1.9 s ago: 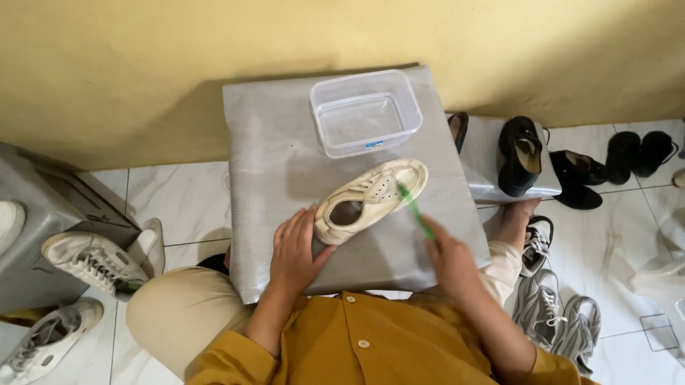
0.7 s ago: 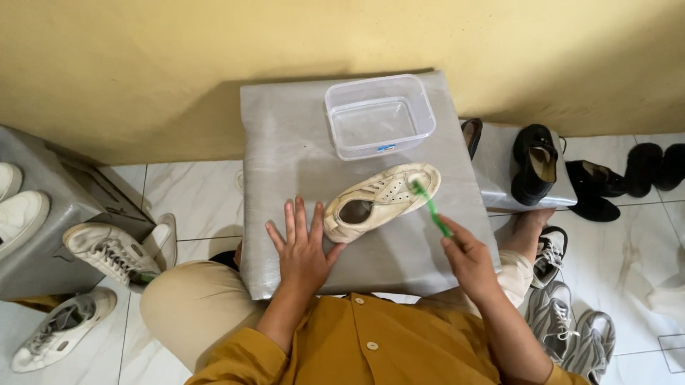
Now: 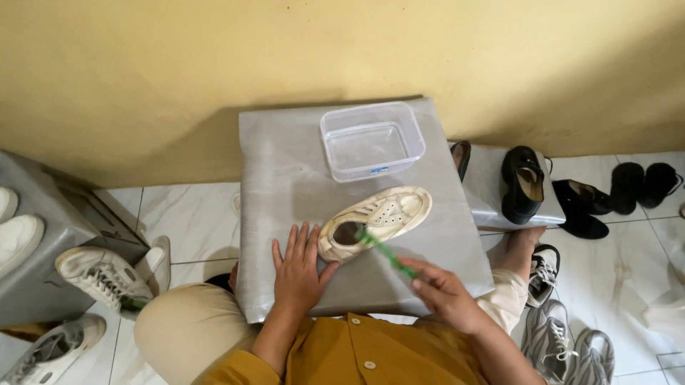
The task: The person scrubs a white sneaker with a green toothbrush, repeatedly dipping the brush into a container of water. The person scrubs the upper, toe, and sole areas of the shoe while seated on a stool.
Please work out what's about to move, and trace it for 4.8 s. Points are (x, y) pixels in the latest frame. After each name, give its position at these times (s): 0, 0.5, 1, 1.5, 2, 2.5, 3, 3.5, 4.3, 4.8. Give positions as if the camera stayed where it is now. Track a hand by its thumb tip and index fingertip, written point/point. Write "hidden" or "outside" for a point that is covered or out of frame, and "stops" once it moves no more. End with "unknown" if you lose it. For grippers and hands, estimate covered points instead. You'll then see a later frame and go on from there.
green toothbrush: (387, 253) (404, 234) (429, 225) (405, 240) (398, 244) (421, 228) (406, 243) (419, 229) (346, 245) (316, 235)
white laceless sneaker: (376, 221) (376, 221) (376, 221) (376, 221) (376, 221) (376, 221) (376, 221) (376, 221) (364, 226) (340, 226)
left hand: (337, 261)/(316, 228) (339, 262)/(318, 228) (338, 262)/(318, 229) (339, 263)/(318, 229) (339, 263)/(318, 230) (338, 264)/(317, 230) (339, 260)/(320, 229) (334, 259)/(312, 227) (320, 256)/(293, 224) (349, 279)/(352, 269)
right hand: (412, 283)/(397, 264) (419, 262)/(410, 238) (435, 251)/(433, 228) (415, 266)/(408, 243) (418, 272)/(405, 249) (432, 257)/(425, 234) (420, 269)/(410, 246) (430, 255)/(425, 235) (365, 269)/(352, 250) (335, 251)/(321, 237)

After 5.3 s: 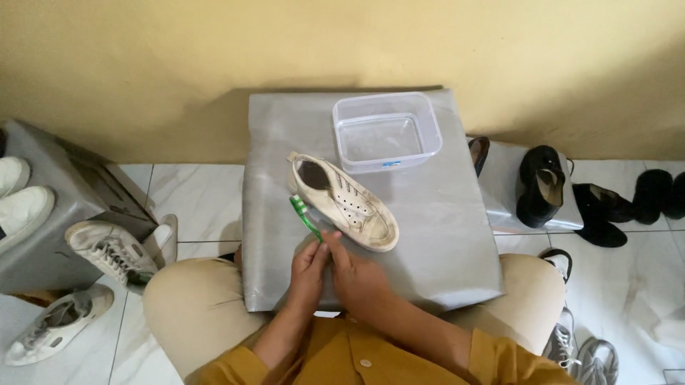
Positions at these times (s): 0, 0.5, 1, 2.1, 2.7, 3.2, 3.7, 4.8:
green toothbrush: (311, 224) (324, 202) (370, 130) (358, 148) (357, 216) (348, 238) (330, 230) (325, 213)
left hand: (325, 241)/(335, 233) (320, 224)/(326, 209) (356, 141)/(355, 127) (344, 176)/(345, 159) (337, 240)/(349, 224) (325, 263)/(339, 246) (311, 259)/(322, 239) (304, 241)/(317, 221)
right hand: (342, 265)/(326, 235) (474, 203)/(493, 188) (453, 199)/(473, 180) (456, 198)/(473, 180) (456, 202)/(473, 184) (455, 207)/(472, 188) (451, 208)/(469, 191) (458, 207)/(479, 188)

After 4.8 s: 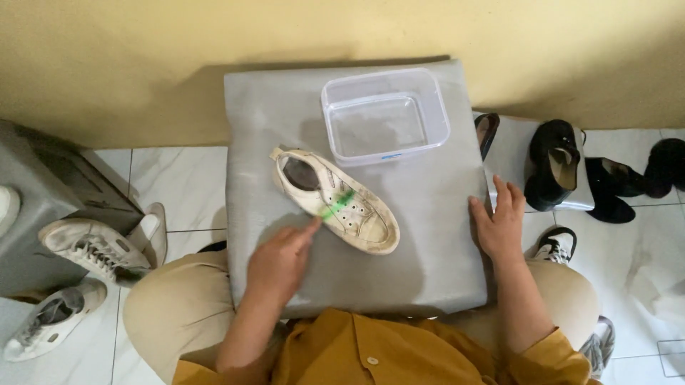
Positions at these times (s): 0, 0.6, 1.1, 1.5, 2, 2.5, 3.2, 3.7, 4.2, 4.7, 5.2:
green toothbrush: (329, 211) (363, 230) (361, 229) (347, 232) (306, 202) (304, 198) (337, 211) (333, 220) (327, 217) (316, 211) (314, 210)
left hand: (306, 242)/(320, 220) (331, 252)/(346, 236) (331, 252)/(349, 235) (320, 252)/(338, 237) (284, 233)/(296, 208) (286, 225)/(296, 201) (309, 240)/(324, 221) (307, 253)/(320, 232) (298, 255)/(315, 228) (289, 244)/(304, 221) (293, 245)/(303, 220)
right hand: (473, 197)/(497, 175) (463, 203)/(488, 178) (463, 201)/(489, 176) (464, 202)/(489, 177) (463, 202)/(490, 177) (471, 204)/(478, 200) (473, 206)/(476, 201) (464, 200)/(470, 192) (465, 199)/(471, 191) stops

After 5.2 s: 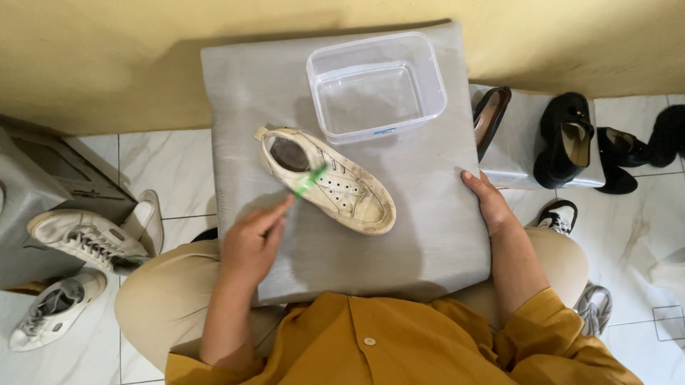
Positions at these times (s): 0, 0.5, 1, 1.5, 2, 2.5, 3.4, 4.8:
green toothbrush: (302, 188) (330, 211) (332, 221) (315, 211) (321, 212) (314, 214) (339, 223) (329, 216)
left hand: (282, 225)/(291, 199) (305, 238)/(319, 221) (305, 243)/(322, 227) (292, 237)/(306, 219) (298, 236)/(313, 220) (291, 237)/(305, 221) (311, 242)/(327, 228) (301, 236)/(319, 222)

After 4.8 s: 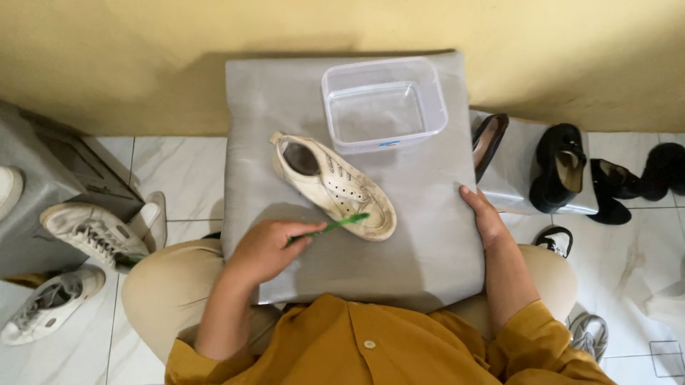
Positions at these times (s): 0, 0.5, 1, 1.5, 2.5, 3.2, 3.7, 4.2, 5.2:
green toothbrush: (334, 225) (339, 80) (327, 100) (326, 104) (308, 104) (322, 195) (328, 196) (318, 196) (341, 219)
left hand: (307, 241)/(324, 230) (318, 96)/(332, 86) (306, 95)/(305, 104) (309, 100)/(311, 105) (287, 144)/(294, 121) (303, 225)/(314, 206) (304, 228)/(316, 207) (294, 222)/(309, 203) (317, 239)/(330, 226)
right hand: (458, 181)/(466, 174) (451, 178)/(453, 173) (440, 173)/(443, 170) (442, 174)/(443, 172) (440, 175)/(443, 176) (448, 179)/(453, 178) (461, 182)/(466, 179) (465, 182)/(468, 179) (467, 181)/(470, 177)

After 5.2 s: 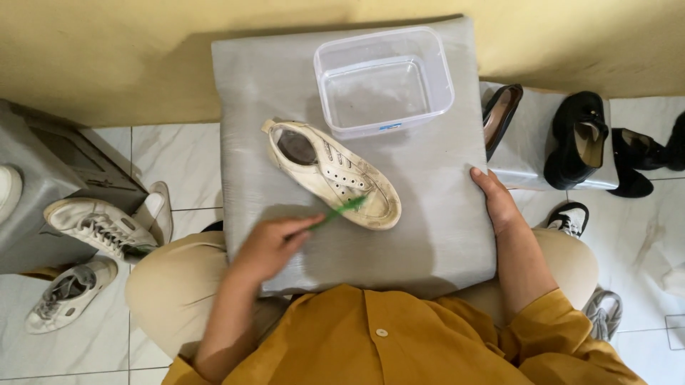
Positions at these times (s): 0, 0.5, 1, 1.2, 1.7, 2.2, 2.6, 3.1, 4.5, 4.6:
green toothbrush: (333, 214) (348, 216) (357, 218) (342, 206) (337, 200) (329, 188) (349, 203) (352, 207) (327, 213) (346, 215)
left hand: (308, 236)/(322, 221) (320, 237)/(334, 223) (327, 238)/(343, 223) (317, 227)/(333, 210) (313, 224)/(326, 206) (307, 216)/(318, 197) (325, 226)/(342, 206) (325, 230)/(340, 215) (302, 233)/(316, 218) (321, 232)/(338, 218)

